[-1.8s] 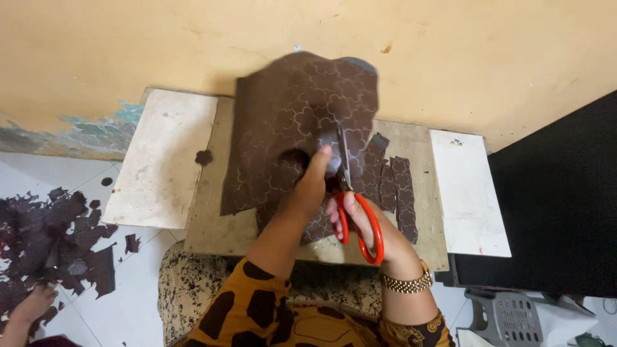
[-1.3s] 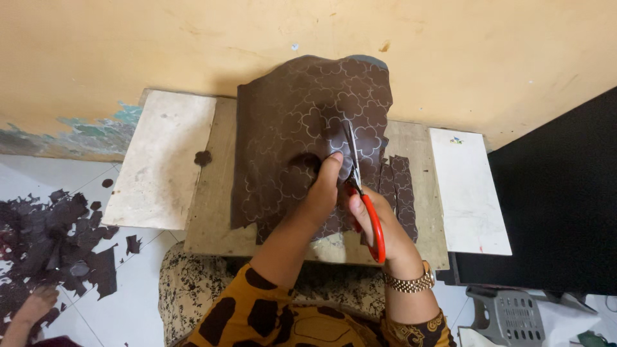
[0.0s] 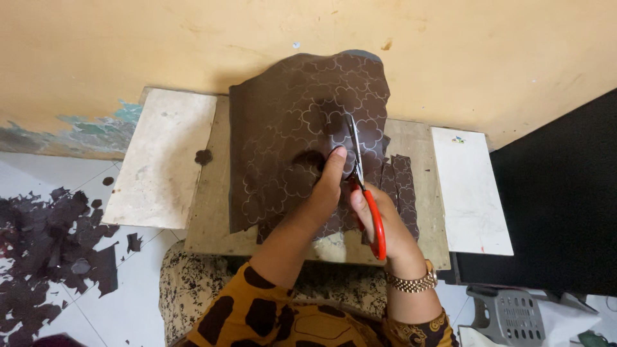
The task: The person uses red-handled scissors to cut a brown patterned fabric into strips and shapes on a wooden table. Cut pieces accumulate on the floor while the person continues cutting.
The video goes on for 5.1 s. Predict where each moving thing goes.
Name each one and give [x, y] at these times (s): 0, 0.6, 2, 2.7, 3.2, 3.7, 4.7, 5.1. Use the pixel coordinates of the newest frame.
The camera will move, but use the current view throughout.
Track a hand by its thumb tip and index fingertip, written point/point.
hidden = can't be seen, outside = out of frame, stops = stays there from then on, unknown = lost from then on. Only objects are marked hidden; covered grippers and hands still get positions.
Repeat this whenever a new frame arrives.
red-handled scissors: [362, 186] [363, 186] [377, 194] [369, 199] [372, 200] [371, 204] [367, 201] [365, 200]
large brown flower-patterned fabric sheet: [308, 133] [310, 133] [324, 123] [326, 114] [330, 107] [325, 109] [313, 110] [312, 110]
left hand: [335, 149]/[350, 153] [339, 152]/[351, 151] [314, 154]/[318, 138] [336, 156]/[331, 144] [346, 159]/[337, 139] [343, 158]/[332, 141] [341, 151]/[328, 131] [341, 149]/[327, 128]
right hand: [354, 193]/[347, 203] [356, 191]/[354, 212] [364, 205]/[373, 212] [366, 215]/[365, 225] [370, 214]/[355, 223] [372, 221]/[358, 229] [363, 207]/[358, 226] [355, 203]/[353, 223]

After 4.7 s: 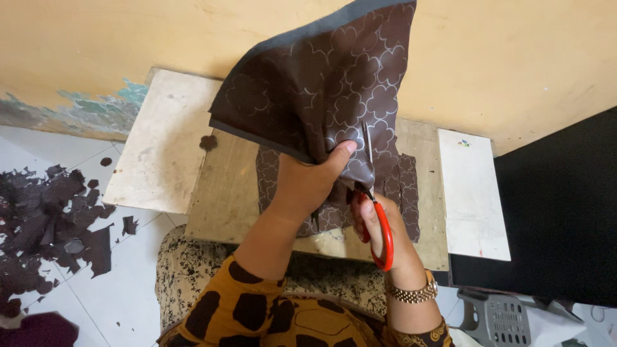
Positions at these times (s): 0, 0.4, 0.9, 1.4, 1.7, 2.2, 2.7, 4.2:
large brown flower-patterned fabric sheet: [326, 101] [324, 101] [324, 101] [334, 105] [334, 105] [333, 108] [339, 114] [336, 117]
right hand: [368, 203]/[361, 222] [360, 199]/[356, 219] [360, 199]/[357, 219] [364, 198]/[359, 216] [365, 200]/[365, 218] [360, 203]/[366, 223] [364, 204]/[363, 223] [358, 206]/[355, 211]

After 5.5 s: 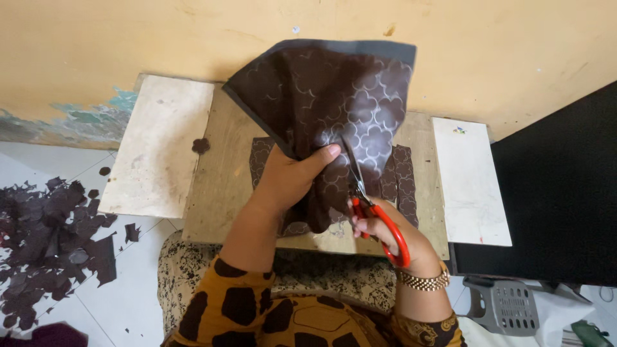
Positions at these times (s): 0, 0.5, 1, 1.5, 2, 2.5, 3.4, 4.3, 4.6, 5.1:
red-handled scissors: [362, 197] [368, 198] [362, 196] [365, 195] [373, 199] [373, 206] [371, 204] [372, 194] stops
left hand: [332, 152]/[332, 136] [335, 150]/[335, 130] [328, 148]/[327, 132] [346, 158]/[341, 143] [349, 150]/[342, 128] [345, 149]/[341, 130] [343, 152]/[343, 137] [346, 147]/[340, 129] [351, 145]/[344, 125] [355, 146]/[349, 127]
right hand: [357, 222]/[349, 217] [358, 218]/[347, 211] [351, 211]/[342, 210] [347, 209]/[339, 199] [351, 200]/[341, 203] [351, 196]/[340, 207] [357, 198]/[343, 198] [351, 196]/[339, 195] [358, 186]/[342, 188] [360, 192]/[344, 192]

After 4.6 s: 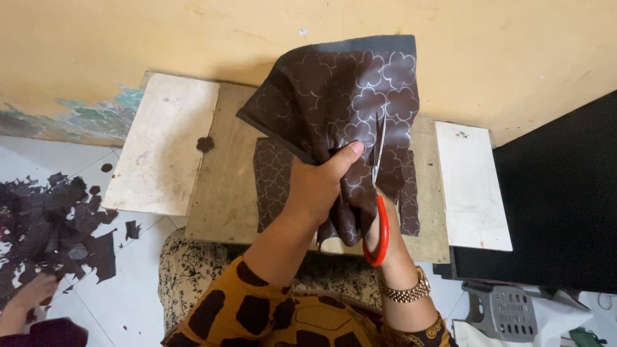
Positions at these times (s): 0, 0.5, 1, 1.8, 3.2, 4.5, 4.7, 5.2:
red-handled scissors: [377, 193] [376, 191] [375, 192] [372, 193] [374, 193] [391, 209] [387, 207] [382, 211]
large brown flower-patterned fabric sheet: [339, 118] [339, 118] [335, 119] [333, 122] [344, 126] [354, 172] [342, 174] [348, 185]
left hand: [356, 147]/[349, 126] [360, 148]/[354, 129] [356, 150]/[351, 139] [352, 151]/[346, 138] [357, 156]/[353, 140] [343, 152]/[343, 129] [351, 139]/[351, 122] [358, 163]/[359, 142]
right hand: [361, 187]/[345, 190] [363, 194]/[347, 193] [359, 191]/[347, 196] [361, 195]/[351, 206] [358, 195]/[349, 202] [389, 227]/[370, 221] [382, 219]/[365, 217] [374, 219]/[355, 218]

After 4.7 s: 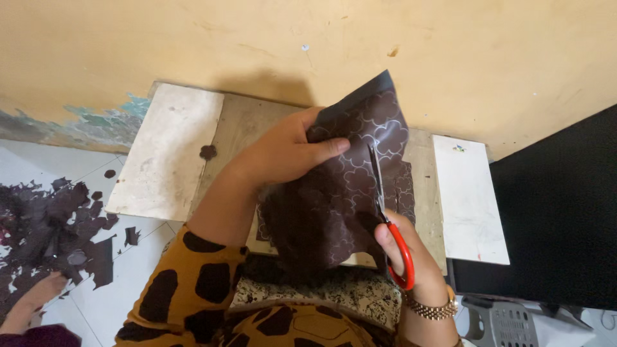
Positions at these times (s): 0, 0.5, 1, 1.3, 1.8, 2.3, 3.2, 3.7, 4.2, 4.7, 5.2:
red-handled scissors: [384, 217] [378, 221] [368, 219] [363, 218] [361, 215] [362, 214] [365, 214] [365, 216] [365, 219] stops
large brown flower-patterned fabric sheet: [339, 183] [345, 193] [338, 194] [338, 192] [341, 187] [340, 186] [348, 188] [352, 188] [341, 193] [335, 198] [333, 205]
left hand: [347, 149]/[348, 133] [354, 173]/[356, 152] [349, 171]/[347, 166] [348, 168]/[345, 162] [351, 164]/[351, 161] [349, 165]/[350, 161] [354, 165]/[353, 163] [356, 167]/[354, 170] [347, 171]/[340, 173] [345, 176]/[335, 177] [350, 179]/[342, 179]
right hand: [379, 228]/[362, 227] [370, 228]/[352, 228] [361, 227]/[336, 209] [356, 223]/[335, 216] [352, 218]/[344, 232] [351, 216]/[340, 228] [355, 218]/[333, 199] [357, 220]/[333, 204] [355, 226]/[342, 227] [357, 229]/[355, 236] [365, 233]/[351, 231]

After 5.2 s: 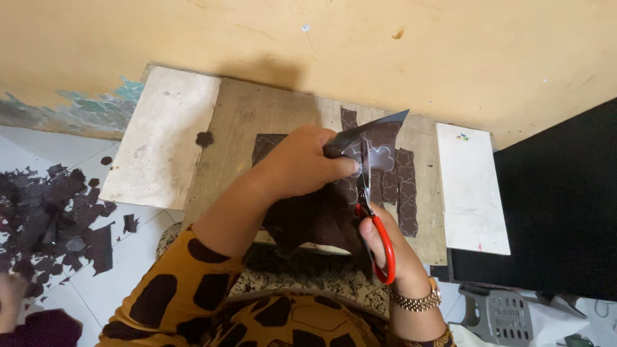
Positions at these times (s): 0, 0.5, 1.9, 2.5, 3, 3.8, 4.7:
left hand: [352, 168]/[342, 168] [351, 156]/[344, 156] [355, 162]/[350, 159] [353, 164]/[358, 166] [356, 171]/[354, 168] [355, 170]/[356, 166] [352, 166]/[355, 162]
right hand: [366, 223]/[352, 221] [365, 210]/[356, 214] [368, 216]/[362, 223] [362, 219]/[346, 209] [356, 218]/[348, 206] [362, 224]/[341, 199] [356, 217]/[343, 201]

